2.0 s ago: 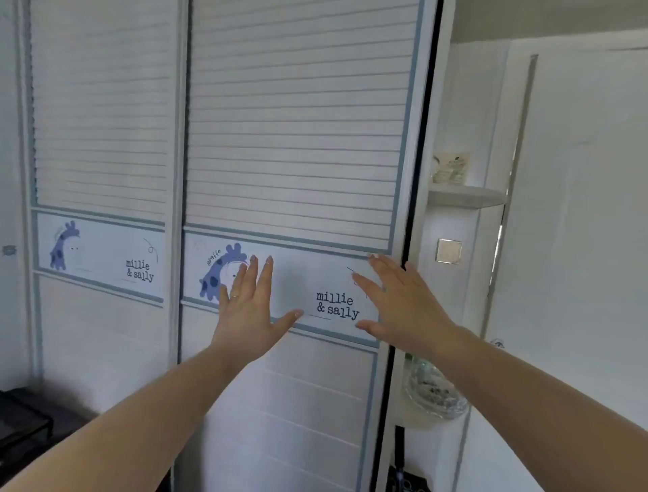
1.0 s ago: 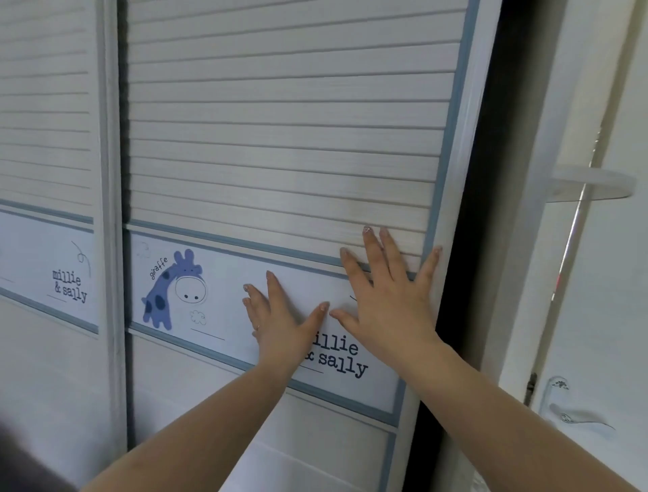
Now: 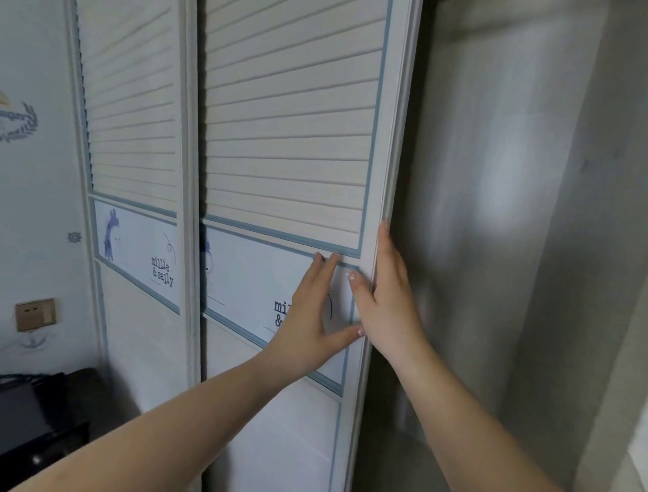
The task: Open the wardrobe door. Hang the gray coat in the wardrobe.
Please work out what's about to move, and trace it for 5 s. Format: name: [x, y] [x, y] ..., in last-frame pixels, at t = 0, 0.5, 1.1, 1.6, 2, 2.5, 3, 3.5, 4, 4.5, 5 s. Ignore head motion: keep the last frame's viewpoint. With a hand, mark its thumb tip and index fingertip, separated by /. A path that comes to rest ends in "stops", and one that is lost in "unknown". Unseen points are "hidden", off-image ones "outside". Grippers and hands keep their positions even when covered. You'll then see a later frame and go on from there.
white sliding wardrobe door: [291, 223] [253, 209] [221, 201] [212, 190] [205, 196] [204, 199] [204, 212] [204, 212] hidden hidden hidden
left hand: [375, 326]/[342, 252] [317, 298]/[289, 242] [257, 275]/[224, 222] [225, 261]/[173, 216] [204, 259]/[163, 224] [202, 255]/[168, 224] [178, 261]/[169, 246] outside unknown
right hand: [348, 267]/[385, 214] [294, 254]/[311, 210] [240, 240]/[251, 200] [209, 238]/[222, 203] [185, 239]/[204, 203] [182, 239]/[202, 203] [185, 235]/[186, 214] [5, 452]/outside unknown

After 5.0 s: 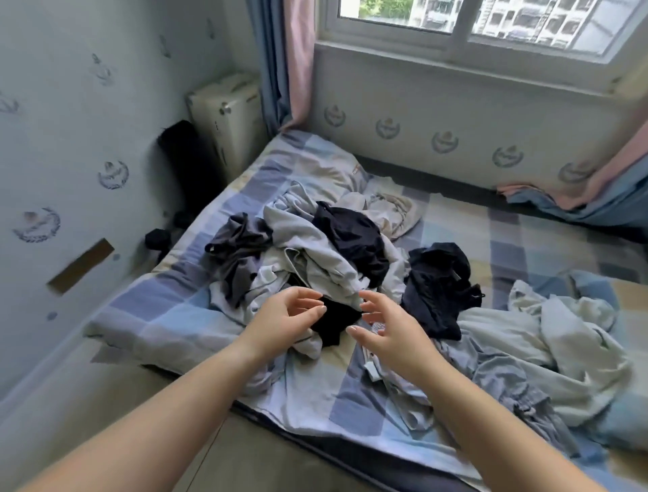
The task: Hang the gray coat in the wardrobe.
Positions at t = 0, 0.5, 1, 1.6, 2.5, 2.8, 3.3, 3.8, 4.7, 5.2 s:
gray zip coat with navy stripes: [312, 249] [312, 249] [312, 246] [299, 231] [329, 220] [298, 202] [292, 180] [295, 188] [343, 207] [378, 204]
left hand: [323, 309]/[324, 299] [286, 242]/[286, 240] [289, 253]/[288, 249] [288, 234]/[289, 225] [312, 93]/[310, 101] outside outside [192, 65]/[183, 10] [292, 33]/[288, 45] outside
right hand: [348, 326]/[356, 288] [317, 256]/[324, 245] [293, 259]/[298, 247] [300, 228]/[293, 225] [371, 83]/[392, 31] [285, 134]/[321, 77] [303, 62]/[296, 53] outside [370, 19]/[369, 15] [432, 31]/[413, 77]

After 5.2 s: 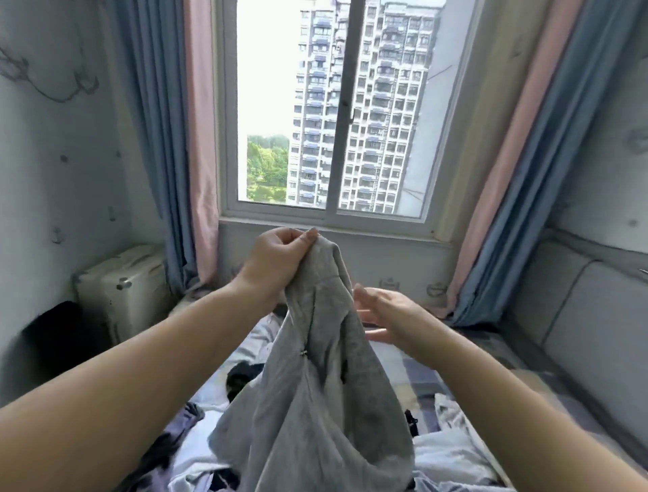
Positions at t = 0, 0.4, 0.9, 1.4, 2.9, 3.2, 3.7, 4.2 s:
gray zip coat with navy stripes: [319, 380] [422, 445] hidden hidden hidden hidden hidden hidden
left hand: [317, 227]/[319, 245] [486, 223]/[500, 250] unknown
right hand: [344, 289]/[333, 301] [570, 486]/[552, 460] unknown

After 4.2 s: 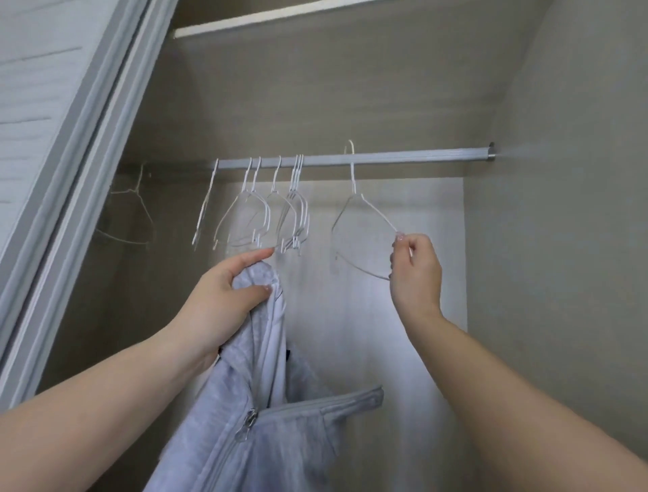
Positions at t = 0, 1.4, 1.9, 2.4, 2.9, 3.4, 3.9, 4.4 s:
gray zip coat with navy stripes: [253, 406] outside outside outside outside outside outside outside
white wire hanger: [362, 228] outside outside outside outside outside outside outside
left hand: [268, 288]/[277, 250] [194, 417]/[220, 429] [200, 400]/[183, 444] [147, 412]/[105, 471] [79, 451]/outside outside outside [219, 483]/[222, 486]
right hand: [402, 232]/[394, 251] outside outside outside unknown

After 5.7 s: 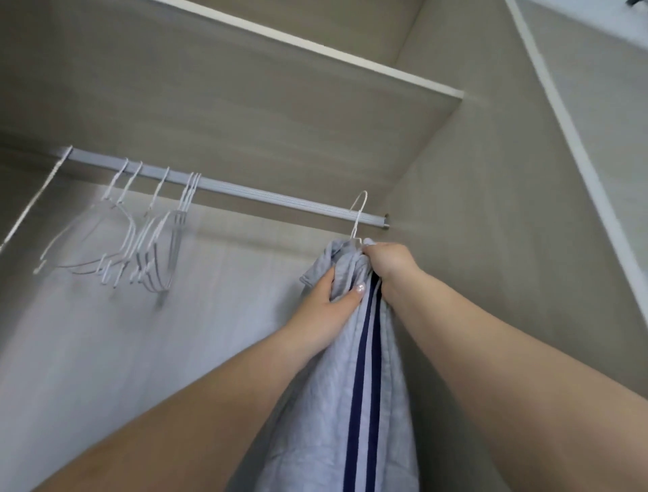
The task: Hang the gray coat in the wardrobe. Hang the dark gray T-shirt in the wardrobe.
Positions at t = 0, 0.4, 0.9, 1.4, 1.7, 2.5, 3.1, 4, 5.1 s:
gray zip coat with navy stripes: [344, 385] [360, 364] [370, 374] [408, 488] stops
white wire hanger: [356, 233] [378, 234] [374, 244] [382, 232] stops
left hand: [365, 281]/[359, 258] [389, 292]/[374, 259] [393, 312]/[375, 280] [255, 356]/[257, 348] outside unknown
right hand: [362, 248]/[356, 252] [377, 240]/[371, 252] [377, 257]/[377, 261] [299, 317]/[295, 291] outside unknown

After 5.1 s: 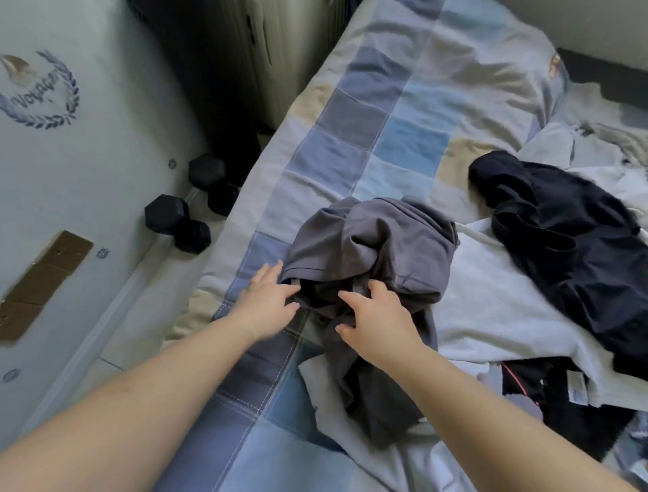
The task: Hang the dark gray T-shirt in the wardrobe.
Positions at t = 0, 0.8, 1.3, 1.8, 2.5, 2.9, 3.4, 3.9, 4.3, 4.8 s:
dark gray T-shirt: [375, 284] [407, 314] hidden hidden hidden hidden hidden hidden hidden hidden
left hand: [296, 299]/[298, 279] [452, 198]/[378, 150] unknown
right hand: [337, 319]/[339, 282] outside unknown

